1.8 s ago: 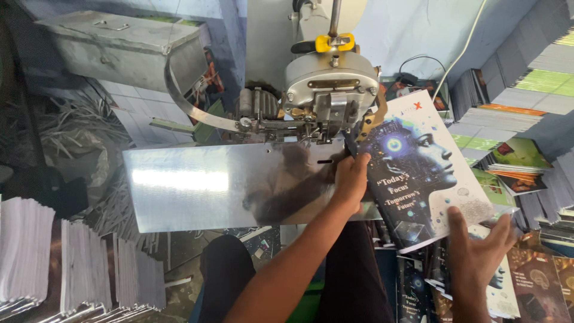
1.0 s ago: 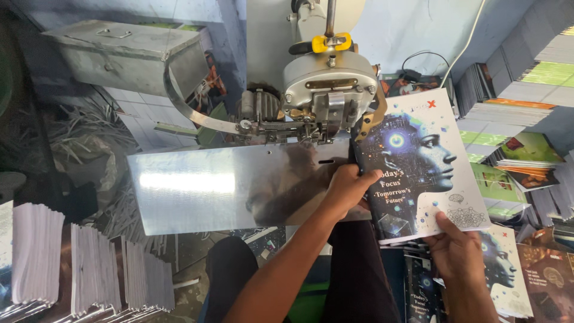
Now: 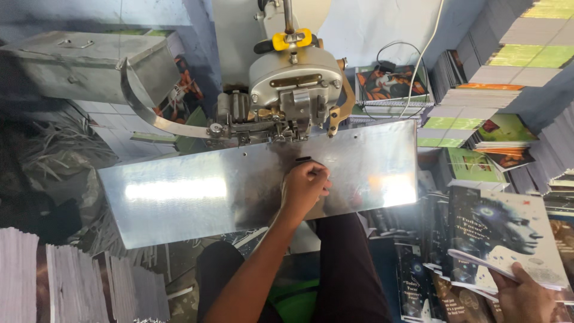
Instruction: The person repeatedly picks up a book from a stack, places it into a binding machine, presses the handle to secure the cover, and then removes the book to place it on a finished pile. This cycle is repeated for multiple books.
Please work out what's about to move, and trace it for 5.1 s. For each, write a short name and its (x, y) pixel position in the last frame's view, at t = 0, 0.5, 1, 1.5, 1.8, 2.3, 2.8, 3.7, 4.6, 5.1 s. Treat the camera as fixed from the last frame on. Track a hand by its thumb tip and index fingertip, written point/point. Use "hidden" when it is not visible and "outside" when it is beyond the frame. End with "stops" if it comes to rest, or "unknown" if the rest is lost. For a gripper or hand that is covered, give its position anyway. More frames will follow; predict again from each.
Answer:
notebook with blue futuristic face cover: (502, 235) (491, 234) (493, 245) (498, 247) (455, 254) (455, 254) (455, 254) hidden hidden hidden
left hand: (326, 172)/(328, 174) (326, 171)/(327, 173) (325, 171)/(326, 173) (326, 172)/(327, 173) (326, 172)/(328, 172) (247, 179)/(241, 169) (169, 189)/(154, 177) (154, 198)/(156, 185) outside outside
right hand: (519, 260)/(524, 249) (506, 244)/(506, 237) (515, 258)/(522, 252) (522, 254)/(527, 250) (506, 206)/(519, 193) (375, 186)/(379, 166) (290, 186)/(281, 174) (169, 177)/(159, 149) stops

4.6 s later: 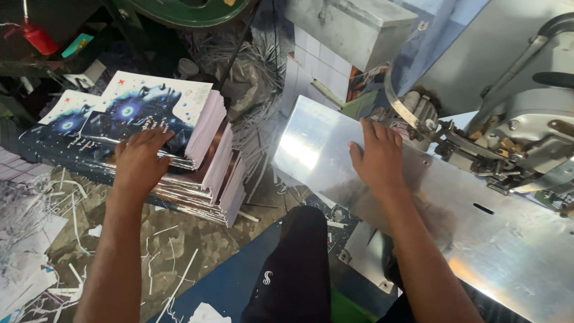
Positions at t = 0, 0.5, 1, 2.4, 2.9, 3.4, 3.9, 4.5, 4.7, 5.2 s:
notebook with blue futuristic face cover: (148, 117) (151, 120) (165, 131) (265, 178) (300, 185) (300, 186) (301, 181) (289, 178) (288, 171) (283, 160)
left hand: (168, 160)/(170, 133) (172, 152)/(175, 137) (196, 168)/(200, 153) (239, 134)/(231, 106) (270, 146)/(269, 131) (260, 144)/(257, 123) (249, 180)/(253, 169) (242, 187)/(245, 171) (240, 183)/(244, 166) (234, 158)/(238, 149)
right hand: (350, 144)/(363, 119) (351, 145)/(363, 118) (303, 156)/(313, 134) (316, 204)/(309, 190) (353, 217)/(345, 201) (352, 217)/(345, 199) (357, 215)/(350, 197) (358, 207)/(372, 171) (351, 219)/(347, 194) (346, 230)/(342, 214)

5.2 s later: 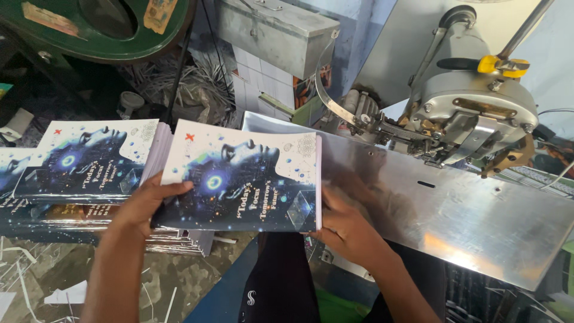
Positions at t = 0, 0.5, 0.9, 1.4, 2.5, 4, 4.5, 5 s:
notebook with blue futuristic face cover: (240, 178) (246, 130) (268, 153) (285, 165) (305, 175) (368, 197) (379, 195) (380, 197)
left hand: (189, 184)/(194, 174) (142, 91)/(189, 120) (207, 118)/(212, 113) (236, 130)/(237, 123) (258, 124)/(254, 131) (321, 143)/(312, 150) (331, 143)/(322, 150) (332, 144)/(322, 151)
right hand: (309, 235)/(302, 220) (303, 180)/(297, 167) (324, 156)/(316, 152) (339, 153)/(333, 151) (361, 160)/(366, 174) (435, 180)/(443, 189) (445, 186)/(457, 165) (450, 189)/(459, 168)

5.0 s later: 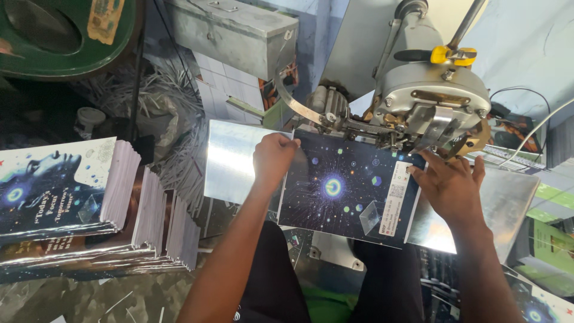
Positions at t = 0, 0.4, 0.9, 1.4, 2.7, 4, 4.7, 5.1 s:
notebook with blue futuristic face cover: (350, 188) (351, 192) (381, 197) (387, 199) (441, 211) (445, 215) (499, 219) (538, 211)
left hand: (297, 142)/(289, 149) (300, 144)/(291, 152) (329, 148)/(318, 158) (336, 150)/(327, 160) (384, 162)/(368, 174) (389, 163)/(374, 178) (472, 222)/(430, 231) (573, 223)/(557, 241)
right hand: (413, 174)/(420, 152) (414, 176)/(422, 156) (447, 180)/(457, 162) (457, 182)/(467, 161) (419, 180)/(426, 157) (440, 191)/(441, 168) (506, 209)/(506, 172) outside

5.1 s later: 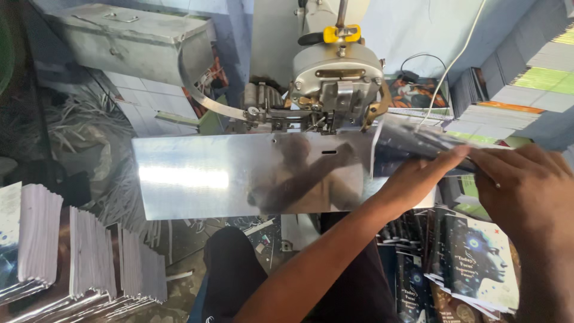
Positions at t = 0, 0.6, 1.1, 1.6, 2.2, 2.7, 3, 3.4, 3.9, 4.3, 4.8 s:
notebook with blue futuristic face cover: (435, 153) (477, 155) (444, 161) (434, 165) (440, 166) (465, 158) (494, 170) (567, 235) (522, 260) (496, 246) (496, 248)
left hand: (457, 155)/(457, 173) (434, 151)/(440, 153) (404, 147)/(407, 153) (392, 145)/(396, 148) (391, 143)/(396, 154) (414, 199)/(405, 202) (421, 205)/(412, 207) (360, 164)/(360, 171) stops
right hand: (479, 165)/(475, 152) (445, 194)/(442, 154) (407, 189)/(406, 155) (455, 204)/(493, 197) (459, 218)/(462, 206) (472, 216)/(478, 202) (496, 232)/(504, 219) (565, 289)/(573, 274) (530, 284)/(539, 276) (526, 280)/(531, 288) (503, 270)/(540, 282)

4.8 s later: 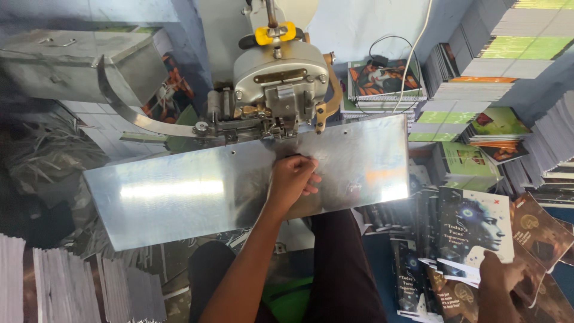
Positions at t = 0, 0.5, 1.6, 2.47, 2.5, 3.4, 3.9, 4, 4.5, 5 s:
left hand: (315, 162)/(317, 168) (275, 175)/(270, 167) (150, 201)/(140, 178) (150, 209)/(141, 191) (149, 211)/(140, 192) outside outside outside outside (42, 318)/(27, 304)
right hand: (483, 247)/(521, 254) (432, 187)/(451, 171) (231, 192)/(222, 174) (157, 172)/(154, 156) (157, 173)/(154, 157) (155, 171)/(148, 151) (156, 171)/(151, 152) (154, 170)/(149, 151) (65, 260)/(75, 233) (48, 283)/(52, 282)

